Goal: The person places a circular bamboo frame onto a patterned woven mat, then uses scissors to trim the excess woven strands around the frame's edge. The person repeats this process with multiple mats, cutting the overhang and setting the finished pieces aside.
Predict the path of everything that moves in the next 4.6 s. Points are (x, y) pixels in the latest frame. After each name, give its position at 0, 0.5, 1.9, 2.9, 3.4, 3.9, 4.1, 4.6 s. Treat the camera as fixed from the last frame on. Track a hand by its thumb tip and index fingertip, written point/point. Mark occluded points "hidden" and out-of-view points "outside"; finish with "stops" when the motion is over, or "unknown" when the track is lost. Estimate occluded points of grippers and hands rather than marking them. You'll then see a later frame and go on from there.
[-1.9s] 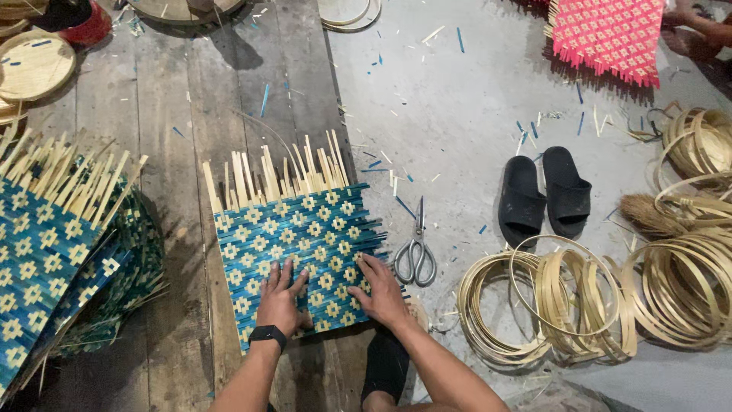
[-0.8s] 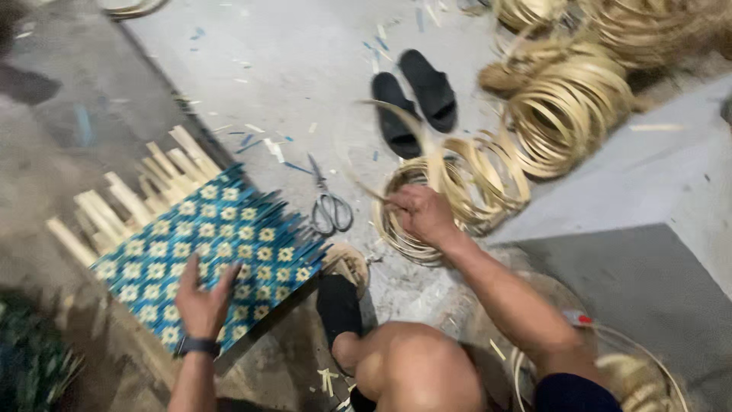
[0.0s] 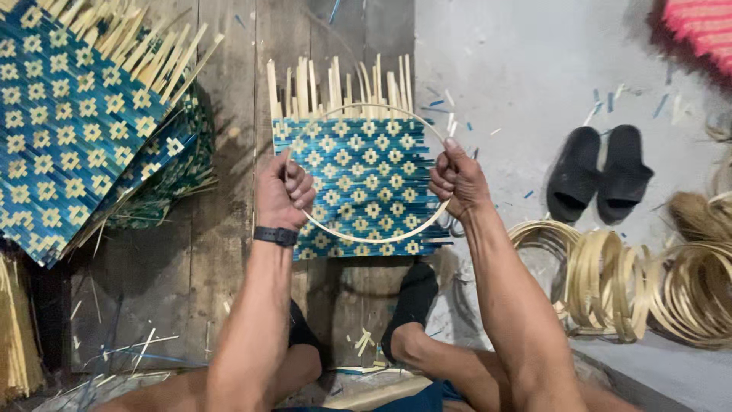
blue patterned woven mat: (355, 183) (355, 183) (355, 183) (370, 182) (366, 198) (362, 201) stops
thin bamboo hoop: (368, 173) (350, 188) (363, 185) (376, 193) (369, 200) (364, 201) stops
left hand: (283, 150)/(286, 173) (299, 190)/(293, 183) (307, 188)/(302, 185) (354, 144)/(352, 137) (355, 144)/(345, 153) (353, 138)/(339, 154) stops
right hand: (452, 137)/(443, 164) (404, 184)/(404, 165) (414, 173)/(415, 171) (350, 254)/(347, 223) (375, 147)/(371, 144) (379, 144)/(377, 143) (392, 154)/(403, 151) (388, 143)/(391, 155)

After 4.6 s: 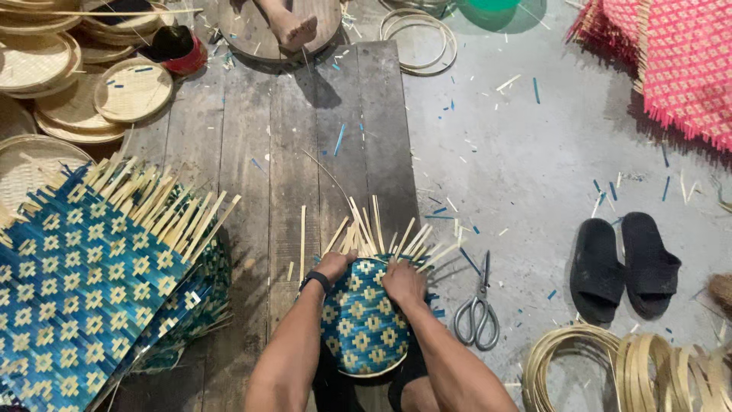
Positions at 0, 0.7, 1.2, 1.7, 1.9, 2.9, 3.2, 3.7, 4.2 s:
blue patterned woven mat: (366, 316) (362, 321) (362, 280) (370, 313) (371, 313) (376, 305) (380, 311) stops
thin bamboo hoop: (366, 317) (365, 320) (368, 320) (372, 320) (374, 320) (375, 307) (381, 315) (384, 310) (389, 319)
metal scissors: (479, 306) (479, 306) (479, 306) (478, 309) (475, 296) (470, 366) (463, 352) (456, 313) (424, 296)
round wooden disc: hidden hidden hidden (371, 318) (373, 319) (375, 305) (381, 313) (384, 308) (389, 317)
left hand: (357, 251)/(346, 262) (316, 268)/(317, 285) (345, 270)/(310, 262) (343, 373)/(357, 356) (351, 325)/(325, 308) (409, 316)/(365, 280) (410, 321)/(370, 285) (410, 330)/(381, 281) (411, 338)/(391, 285)
right hand: (390, 258)/(395, 267) (323, 264)/(351, 271) (526, 271)/(534, 269) (457, 341)/(465, 336) (460, 332)/(476, 325) (463, 382)/(469, 366) (461, 355)/(468, 353) (451, 329)/(460, 320) (446, 311)/(453, 304)

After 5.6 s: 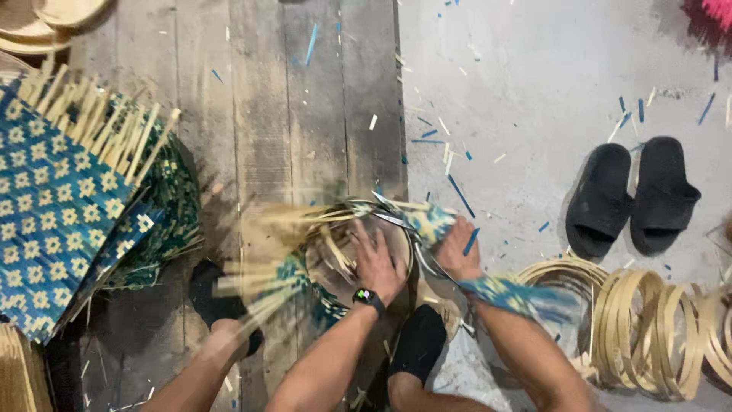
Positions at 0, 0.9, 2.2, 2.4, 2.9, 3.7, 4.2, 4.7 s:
thin bamboo hoop: (360, 257) (361, 250) (354, 250) (350, 255) (346, 250) (352, 257) stops
metal scissors: (409, 227) (413, 226) (405, 214) (427, 232) (413, 224) (389, 212) (440, 254) (491, 295)
round wooden disc: (360, 257) (361, 250) (354, 250) (350, 255) (346, 250) (352, 257) stops
ragged woven mat offcut: (492, 280) (482, 232) (478, 207) (462, 200) (439, 192) (439, 217) (443, 195) (516, 143)
left hand: (394, 253)/(372, 225) (383, 273)/(370, 231) (364, 287)/(378, 250) (355, 248)/(311, 240) (367, 232)/(312, 230) (384, 266)/(346, 220) (381, 277)/(357, 224) (384, 278)/(359, 223)
right hand: (431, 244)/(444, 219) (431, 239)/(448, 221) (425, 228)/(433, 207) (440, 236)/(448, 221) (431, 228)/(443, 220) (426, 221)/(445, 221) (451, 195)/(473, 204) (504, 312)/(522, 311)

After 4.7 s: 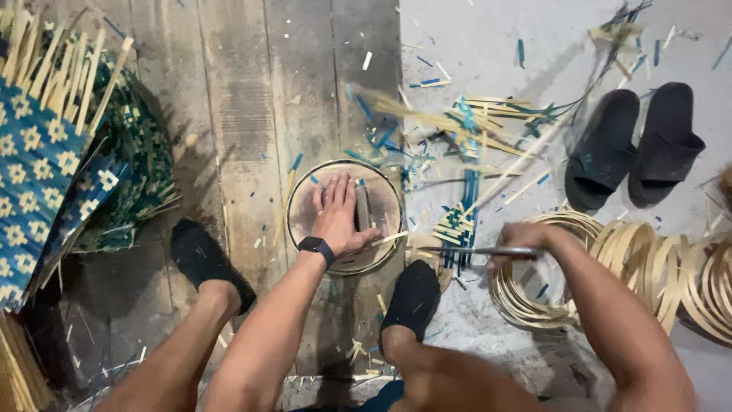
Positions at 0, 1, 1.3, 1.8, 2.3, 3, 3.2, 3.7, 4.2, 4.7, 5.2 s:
blue patterned woven mat: hidden hidden hidden hidden hidden hidden hidden (370, 170) (277, 22) outside outside
thin bamboo hoop: (344, 217) (346, 223) (354, 216) (374, 208) (373, 208) (362, 191) (365, 192) (371, 165) (277, 22) outside outside
metal scissors: (486, 251) (475, 167) stops
round wooden disc: (344, 217) (347, 221) (351, 217) (361, 212) (361, 211) (357, 195) (358, 197) (385, 207) (434, 209) (369, 204) (346, 188)
blue patterned woven mat: (37, 172) (37, 172) (37, 172) (37, 172) (37, 172) (37, 172) (37, 172) (37, 172) (37, 172) outside outside
left hand: (376, 234)/(348, 176) (370, 169)/(364, 164) (393, 221)/(416, 219) (380, 248)/(400, 235) (310, 201)/(305, 198) (340, 247)/(341, 248) (345, 245)/(343, 241) (312, 219)/(318, 212) (219, 139)/(216, 136) (71, 206)/(13, 175) (37, 169)/(31, 144)
right hand: (496, 265)/(515, 263) (398, 220)/(402, 219) (404, 229)/(409, 226) (418, 216)/(418, 209) (406, 230)/(406, 229) (403, 225)/(408, 228) (401, 219)/(415, 212) (409, 208)/(393, 195) (467, 231)/(441, 178) (417, 201)/(393, 188) (403, 205)/(409, 198)

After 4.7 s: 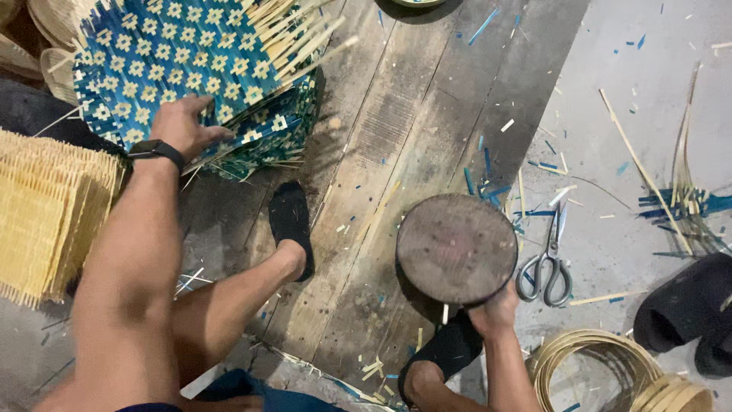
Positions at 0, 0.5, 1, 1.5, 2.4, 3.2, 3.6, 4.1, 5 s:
round wooden disc: (456, 248) (426, 226) hidden hidden hidden hidden hidden hidden hidden
blue patterned woven mat: (183, 66) (287, 48) (442, 222) (438, 219) (444, 210) stops
thin bamboo hoop: hidden hidden hidden hidden outside (575, 245) (487, 269) (510, 250) (511, 366)
left hand: (232, 137)/(207, 95) (281, 104)/(294, 86) (410, 252)/(409, 229) (384, 217)/(374, 211) (373, 198)/(344, 172) (466, 191)/(491, 211) (435, 202)/(429, 228) (445, 223)/(466, 230) (472, 208)/(463, 260)
right hand: (504, 266)/(481, 245) (474, 264)/(477, 261) (502, 276)/(501, 262) (593, 327)/(585, 323) outside (660, 335)/(622, 324) (596, 260)/(573, 277) (586, 278)/(631, 272) (480, 275)/(489, 263)

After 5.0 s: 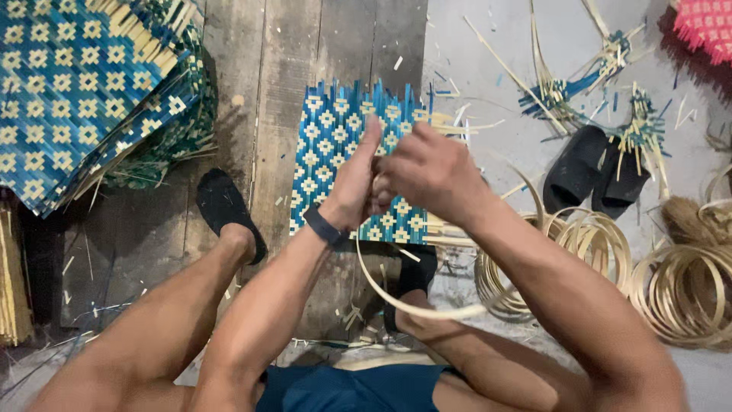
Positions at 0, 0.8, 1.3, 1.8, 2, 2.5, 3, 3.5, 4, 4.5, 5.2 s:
blue patterned woven mat: (360, 166) (360, 166) (360, 166) (360, 166) (360, 166) (360, 166) (376, 144) (373, 150) (367, 172) (363, 175) (364, 180)
thin bamboo hoop: (440, 240) (368, 143) (360, 168) (360, 167) (362, 172) (361, 170) (376, 156) (373, 167) (367, 173) stops
left hand: (366, 124)/(377, 175) (289, 120)/(302, 134) (306, 170)/(300, 165) (306, 165)/(302, 158) (308, 167)/(299, 160) (311, 164)/(303, 158) (366, 108)/(365, 106) (366, 113)/(367, 110) (369, 116)/(355, 128) (361, 121)/(352, 132) (323, 131)/(321, 154)
right hand: (390, 174)/(392, 159) (445, 143)/(439, 142) (413, 169)/(416, 150) (412, 171)/(416, 166) (414, 173)/(418, 167) (414, 173)/(417, 169) (345, 217)/(346, 175) (344, 194)/(350, 169) (401, 128)/(405, 122) (398, 117)/(404, 122) (342, 114)/(350, 118)

